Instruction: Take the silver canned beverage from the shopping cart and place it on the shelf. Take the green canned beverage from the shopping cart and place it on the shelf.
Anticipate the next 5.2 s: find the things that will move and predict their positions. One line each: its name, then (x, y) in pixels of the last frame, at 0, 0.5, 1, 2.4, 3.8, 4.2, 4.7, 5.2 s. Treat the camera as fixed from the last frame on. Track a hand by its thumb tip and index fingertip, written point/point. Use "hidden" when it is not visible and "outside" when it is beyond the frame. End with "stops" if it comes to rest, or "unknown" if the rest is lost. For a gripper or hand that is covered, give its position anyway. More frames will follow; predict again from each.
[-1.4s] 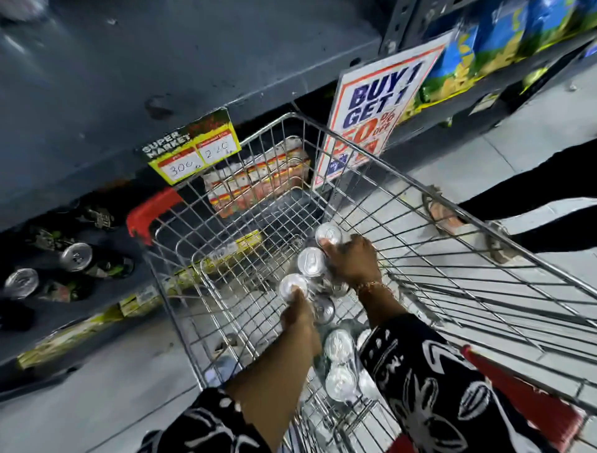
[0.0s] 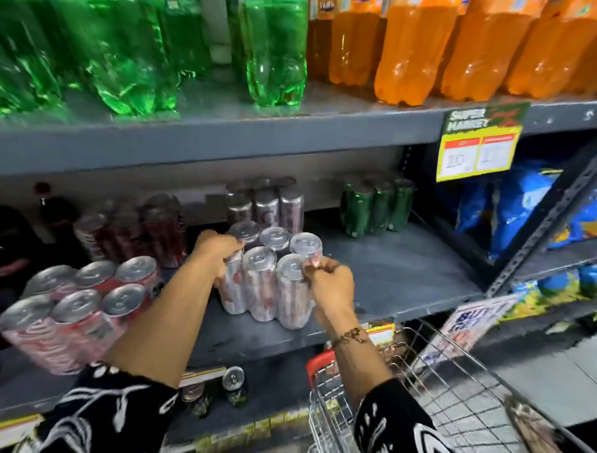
green can six-pack: outside outside outside (395, 249) (416, 246) (422, 244) (420, 247) (418, 252)
left hand: (245, 244)/(238, 250) (380, 400)/(371, 386) outside (369, 222)/(352, 226) (381, 235)/(383, 241) (395, 241)/(399, 252) (401, 239)/(398, 252) (372, 229)/(374, 223)
right hand: (303, 267)/(301, 273) (414, 377)/(409, 382) outside (433, 245)/(434, 245) (449, 240)/(446, 235) (455, 236)/(451, 231) (452, 238)/(456, 234) (365, 266)/(362, 256)

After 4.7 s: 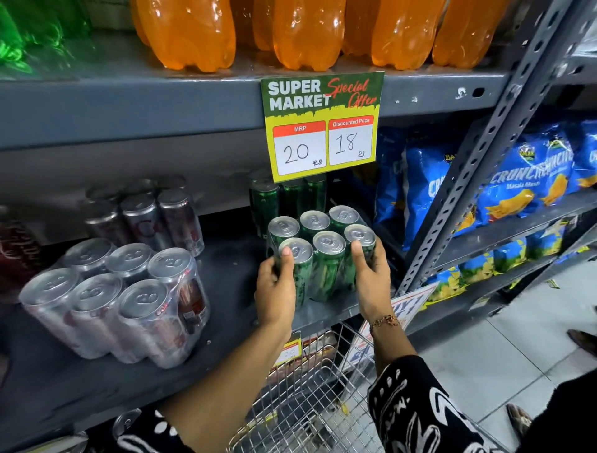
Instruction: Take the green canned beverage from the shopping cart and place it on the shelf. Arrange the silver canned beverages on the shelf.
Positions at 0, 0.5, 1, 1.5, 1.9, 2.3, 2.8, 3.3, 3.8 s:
silver can six-pack: (121, 299) (121, 299) (129, 298) (131, 304) (140, 304) (147, 303) (146, 304) (150, 305) (152, 304)
left hand: (291, 246)/(293, 260) (232, 244)/(244, 233) (26, 286)/(64, 284) (37, 301)/(67, 302) (38, 314)/(61, 301) (49, 314)/(70, 298) (34, 316)/(67, 301) (45, 316)/(78, 298) (48, 313)/(78, 298)
right hand: (350, 239)/(364, 231) (240, 286)/(242, 272) (122, 308)/(175, 279) (142, 304)/(172, 280) (164, 296)/(182, 273) (170, 292)/(190, 270) (170, 292)/(189, 269) (165, 296)/(195, 269) (170, 293)/(196, 267)

